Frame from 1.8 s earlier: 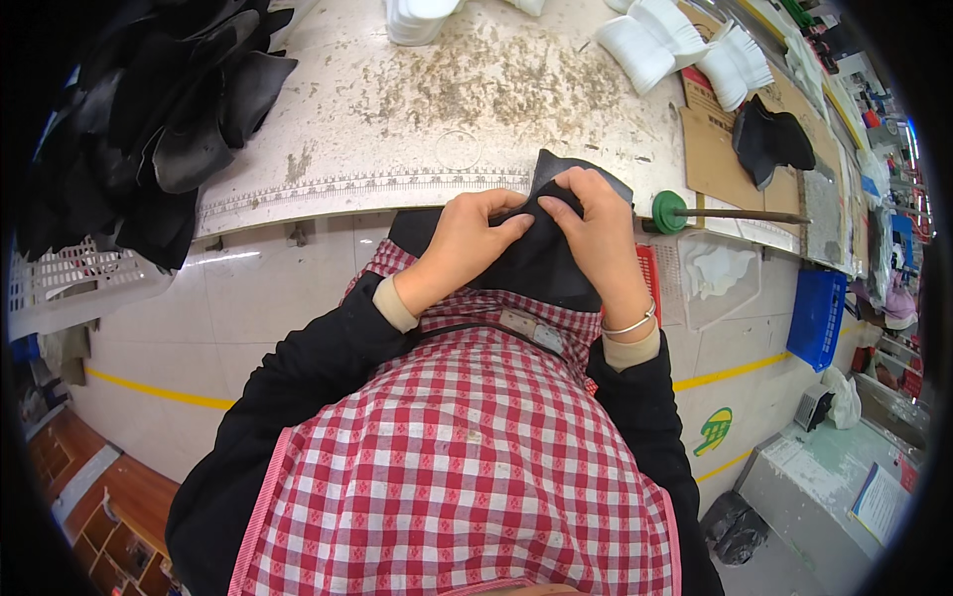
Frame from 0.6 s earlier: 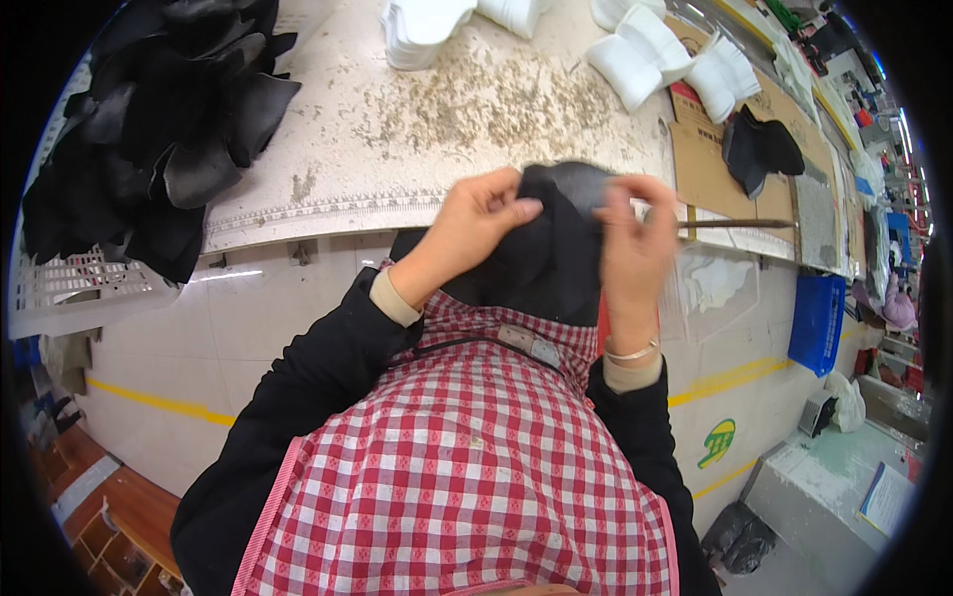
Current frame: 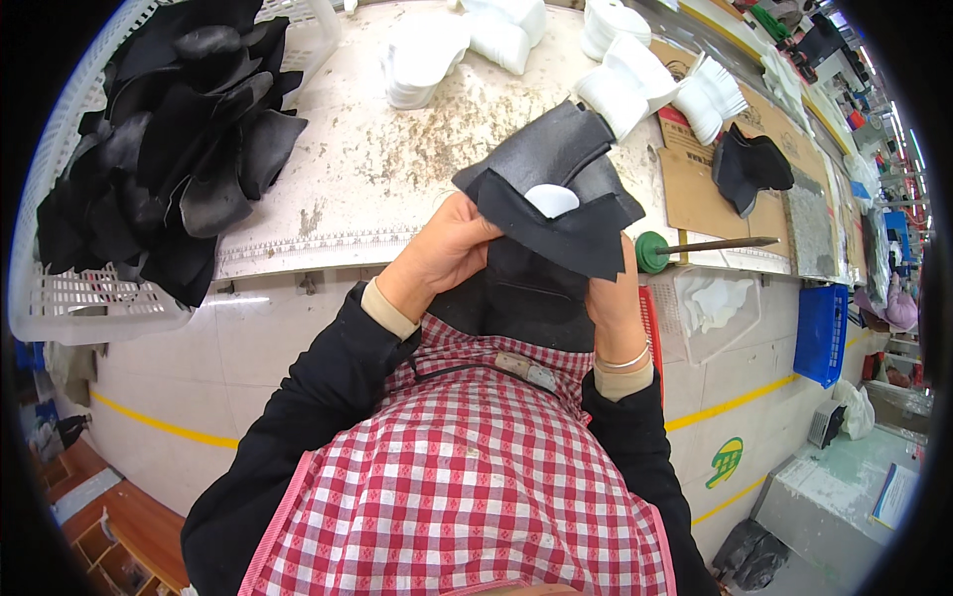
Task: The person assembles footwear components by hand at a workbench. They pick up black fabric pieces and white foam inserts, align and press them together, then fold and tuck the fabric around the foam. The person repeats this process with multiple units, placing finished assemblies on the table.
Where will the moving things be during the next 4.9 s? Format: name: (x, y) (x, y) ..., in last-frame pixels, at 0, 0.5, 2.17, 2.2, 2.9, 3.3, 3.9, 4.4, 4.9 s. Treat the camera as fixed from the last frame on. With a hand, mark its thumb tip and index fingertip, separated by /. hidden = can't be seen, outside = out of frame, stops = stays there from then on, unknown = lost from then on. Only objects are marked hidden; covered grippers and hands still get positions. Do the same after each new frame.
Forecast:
black leather shoe piece with foam padding: (551, 194) (602, 227) (523, 308) (526, 310) (521, 317) stops
left hand: (507, 217)/(530, 186) (565, 248)/(555, 239) (511, 286)/(519, 263) (512, 291)/(518, 274) (521, 283)/(535, 271) (500, 247)/(528, 271) (519, 287)/(529, 265) stops
right hand: (574, 240)/(568, 219) (594, 248)/(590, 239) (545, 311)/(554, 304) (546, 310)/(555, 306) (529, 296)/(544, 284) (535, 285)/(547, 276) (533, 281)/(547, 272) stops

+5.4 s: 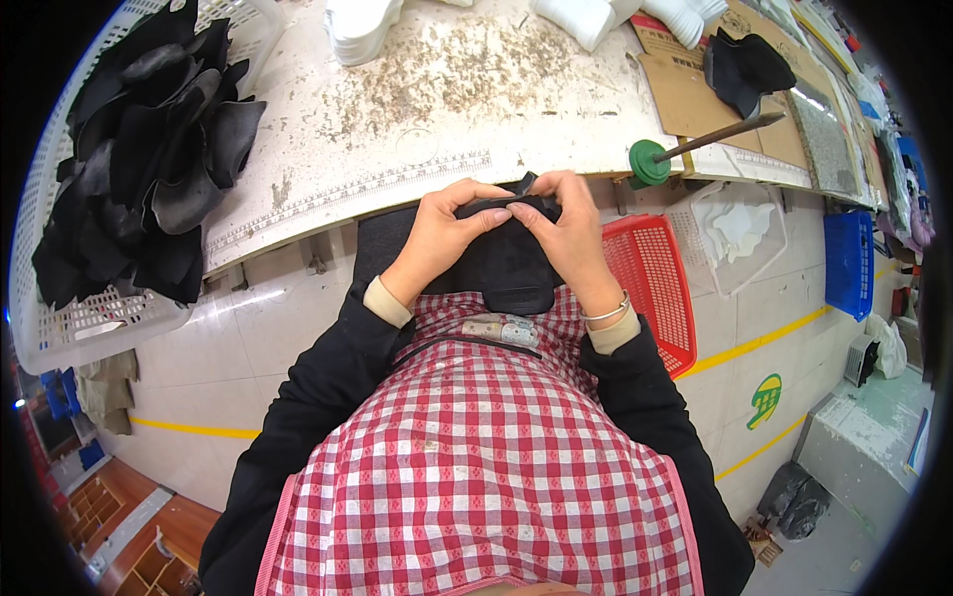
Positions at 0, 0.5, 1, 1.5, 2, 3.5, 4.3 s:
black leather shoe piece with foam padding: (512, 250) (514, 247) (514, 271) (519, 263) (534, 258) (522, 274) (502, 283)
left hand: (505, 216)/(505, 198) (503, 207)/(503, 191) (508, 241)/(497, 235) (510, 224)/(513, 201) (522, 248)/(535, 220) (535, 270)/(542, 236) (514, 218)/(512, 186)
right hand: (516, 204)/(535, 191) (523, 198)/(532, 182) (518, 235)/(538, 226) (518, 221)/(535, 213) (580, 262)/(577, 311) (535, 297)/(533, 317) (511, 227)/(511, 208)

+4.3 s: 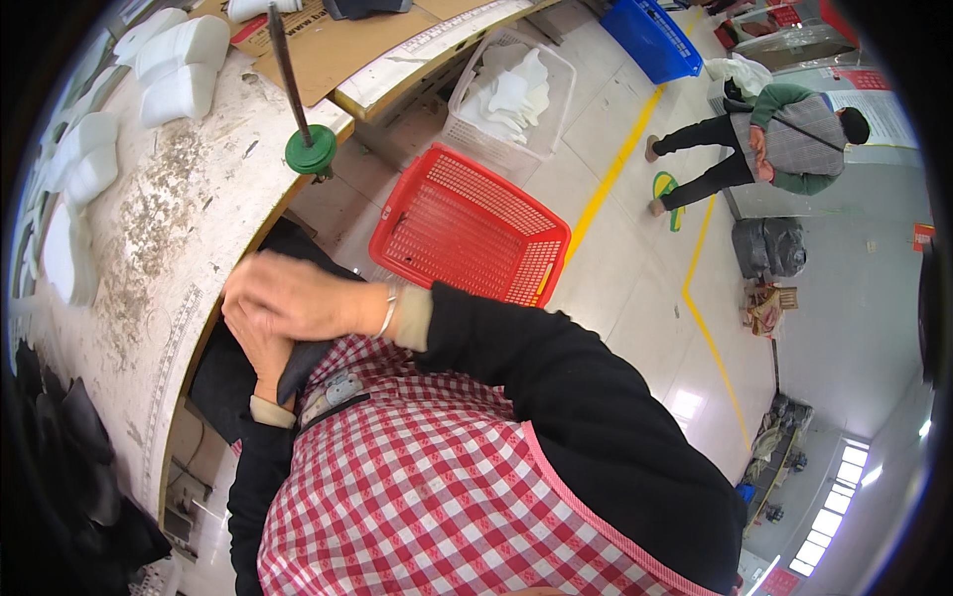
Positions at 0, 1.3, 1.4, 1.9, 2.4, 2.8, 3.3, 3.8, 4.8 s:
black leather shoe piece with foam padding: (302, 358) (316, 310) (314, 303) (311, 303) (308, 309) (308, 304) (309, 305) (295, 322) outside
left hand: (277, 293)/(251, 274) (307, 339)/(301, 337) (305, 338)/(300, 339) (295, 356)/(288, 306) (254, 307)/(253, 317) (267, 316)/(233, 313) (312, 322)/(284, 280) (286, 336)/(242, 316) (71, 259)/(60, 265)
right hand: (257, 321)/(242, 309) (278, 284)/(285, 268) (276, 282)/(286, 266) (278, 273)/(286, 249) (295, 267)/(315, 257) (300, 269)/(315, 251) (291, 279)/(292, 258) (329, 344)/(289, 307) outside

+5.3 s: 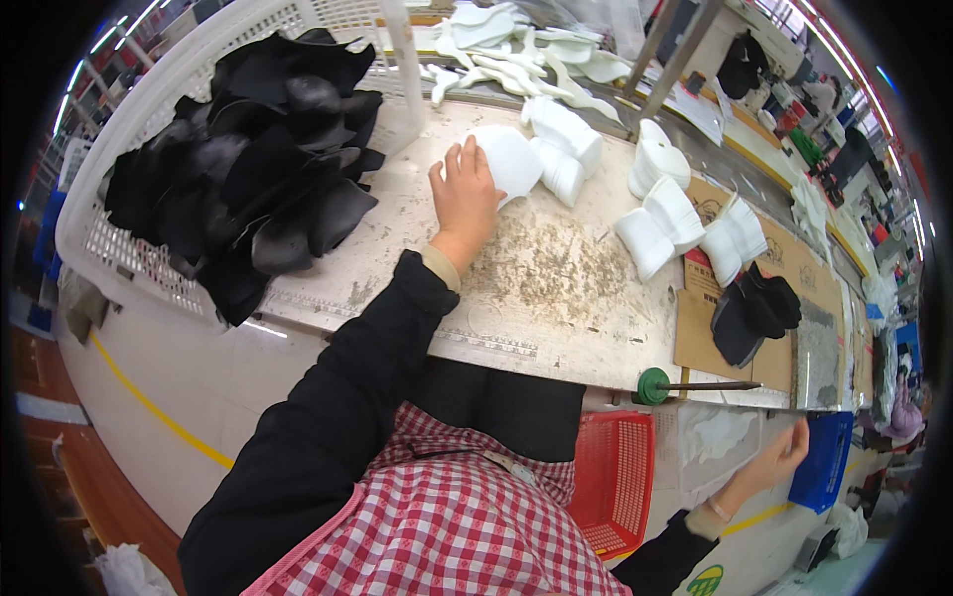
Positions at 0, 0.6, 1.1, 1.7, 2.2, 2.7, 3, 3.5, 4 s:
black leather shoe piece: hidden hidden hidden hidden hidden hidden (264, 177) (280, 170) (286, 221)
white foam insert: (506, 158) (503, 169) (491, 164) (505, 170) (503, 179) stops
left hand: (501, 191)/(478, 151) (492, 181)/(476, 173) (480, 186)/(452, 151) (495, 219)/(479, 176) (238, 192)/(240, 181) (288, 248)/(276, 251) (294, 282)/(288, 277) (211, 200)/(202, 183) (243, 180)/(233, 175)
right hand: (791, 430)/(803, 422) (537, 240)/(544, 235) (500, 199)/(537, 165) (517, 198)/(528, 158) (531, 193)/(555, 176) (347, 302)/(344, 267) (319, 273)/(301, 262) (298, 136)/(308, 112) (332, 243)/(318, 243)

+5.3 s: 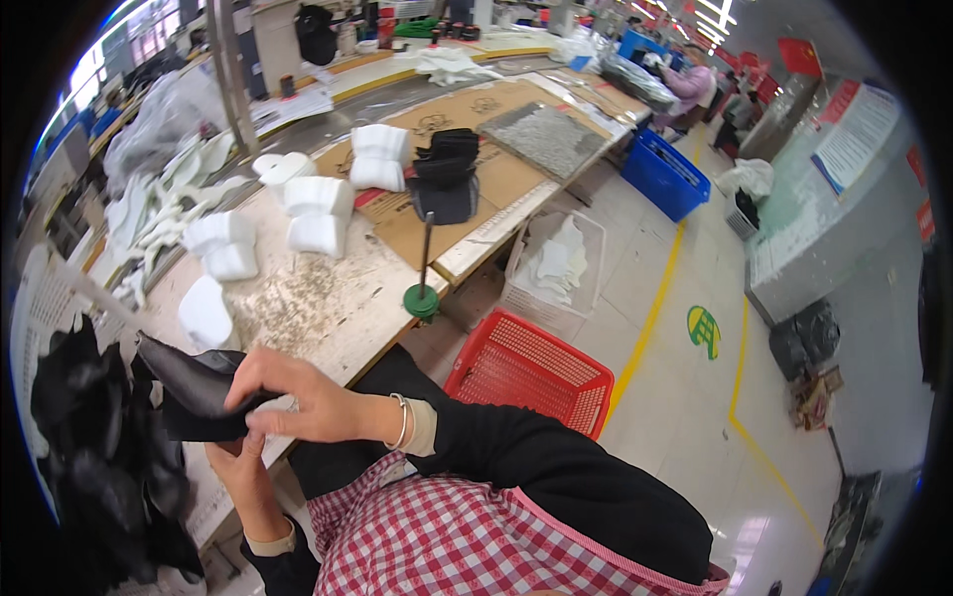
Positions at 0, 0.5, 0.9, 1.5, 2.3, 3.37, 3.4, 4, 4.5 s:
black leather shoe piece: (201, 390) (172, 408) (188, 408) (247, 347) (303, 416) (333, 394) (332, 394) (314, 401) (314, 398)
white foam insert: (205, 310) (205, 310) (205, 310) (205, 310) (205, 310) (207, 309) (207, 309) (257, 327) (257, 339)
left hand: (252, 426)/(222, 394) (168, 433)/(167, 408) (203, 438)/(208, 394) (226, 426)/(229, 406) (287, 414)/(255, 384) (211, 316)/(181, 320) (211, 315)/(181, 318) (252, 347)/(236, 322) (258, 372)/(254, 341)
right hand: (253, 425)/(239, 406) (266, 463)/(233, 400) (256, 391)/(243, 384) (302, 308)/(306, 283) (318, 374)/(301, 377) (340, 350)/(329, 332) (339, 350)/(326, 330) (314, 344)/(305, 329) (310, 335)/(309, 327)

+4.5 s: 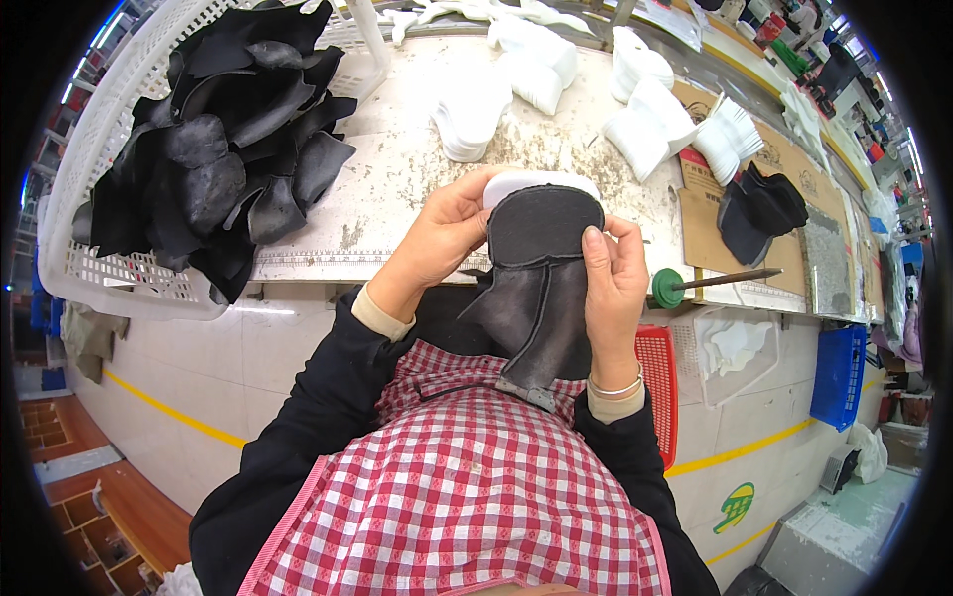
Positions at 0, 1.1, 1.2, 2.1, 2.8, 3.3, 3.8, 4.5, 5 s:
white foam insert: (536, 182) (538, 179) (541, 177) (544, 203) (540, 212) (554, 229) (553, 229) (531, 219) (523, 224)
left hand: (507, 210)/(525, 176) (514, 221)/(524, 179) (518, 216)/(525, 180) (499, 211)/(503, 220) (530, 252)/(532, 221) (538, 227)/(549, 232) (533, 230)/(535, 228) (506, 231)/(526, 225) (499, 219)/(523, 214)
right hand: (589, 231)/(591, 221) (587, 230)/(589, 226) (583, 230)/(586, 227) (572, 245)/(555, 238) (576, 235)/(598, 220) (559, 245)/(565, 236) (552, 243)/(561, 238) (569, 231)/(570, 225) (565, 234)/(564, 227)

